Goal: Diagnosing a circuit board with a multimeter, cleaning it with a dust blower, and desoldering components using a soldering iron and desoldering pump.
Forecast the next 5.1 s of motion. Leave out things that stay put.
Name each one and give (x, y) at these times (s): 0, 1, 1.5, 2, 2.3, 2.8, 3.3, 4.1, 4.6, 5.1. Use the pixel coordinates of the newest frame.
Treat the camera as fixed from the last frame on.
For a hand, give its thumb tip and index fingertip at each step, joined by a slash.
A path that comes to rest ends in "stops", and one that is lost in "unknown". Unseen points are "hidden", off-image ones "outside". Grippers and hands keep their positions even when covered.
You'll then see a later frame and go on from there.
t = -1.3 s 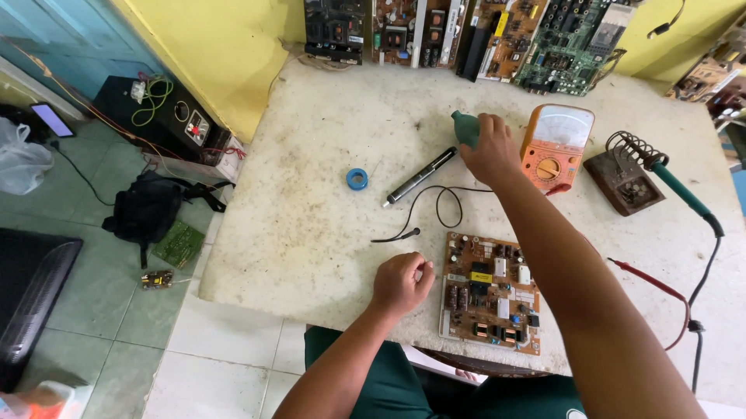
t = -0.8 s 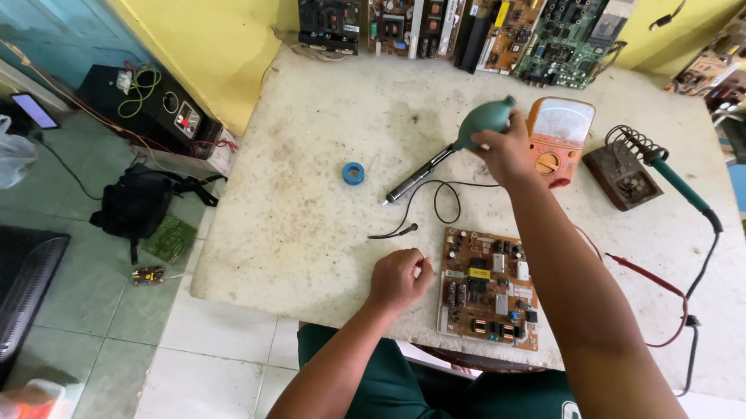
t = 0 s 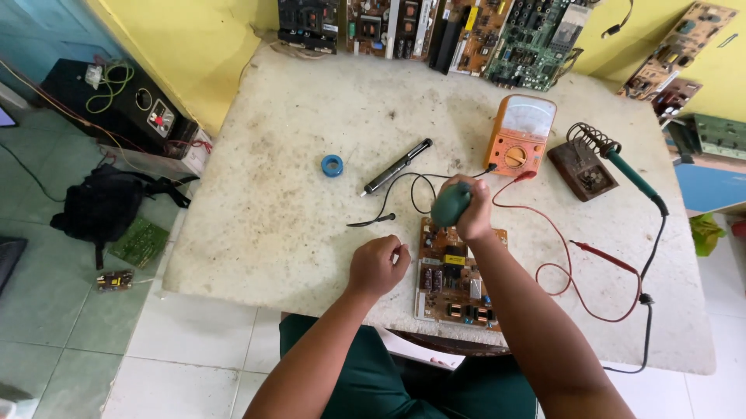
green rubber dust blower: (451, 204) (488, 238) (525, 271) (529, 228) (529, 227) (532, 281) (539, 306) (455, 295) (458, 186) (454, 163)
right hand: (487, 181)/(440, 196) (538, 212)/(492, 228) (582, 258)/(529, 267) (583, 211)/(537, 222) (576, 205)/(537, 221) (581, 258)/(538, 276) (591, 287)/(540, 303) (499, 272)/(455, 289) (444, 183)/(452, 181) (432, 171)/(450, 136)

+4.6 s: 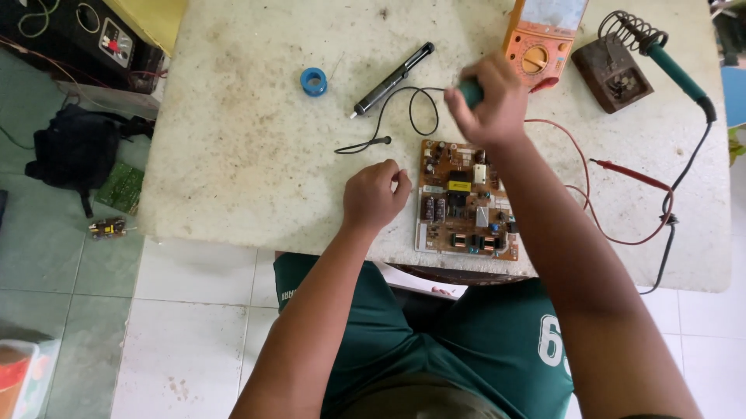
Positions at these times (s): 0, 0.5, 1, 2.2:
green rubber dust blower: (470, 92) (463, 65) stops
black multimeter probe: (366, 144) (366, 144) (366, 144) (385, 177)
red multimeter probe: (631, 173) (631, 173) (631, 173) (497, 245)
left hand: (401, 171)/(394, 184) (400, 167)/(392, 182) (403, 155)/(375, 135) (418, 181)/(416, 179)
right hand: (452, 89)/(461, 88) (436, 78)/(459, 30) (615, 208)/(623, 198) (497, 244)/(499, 255)

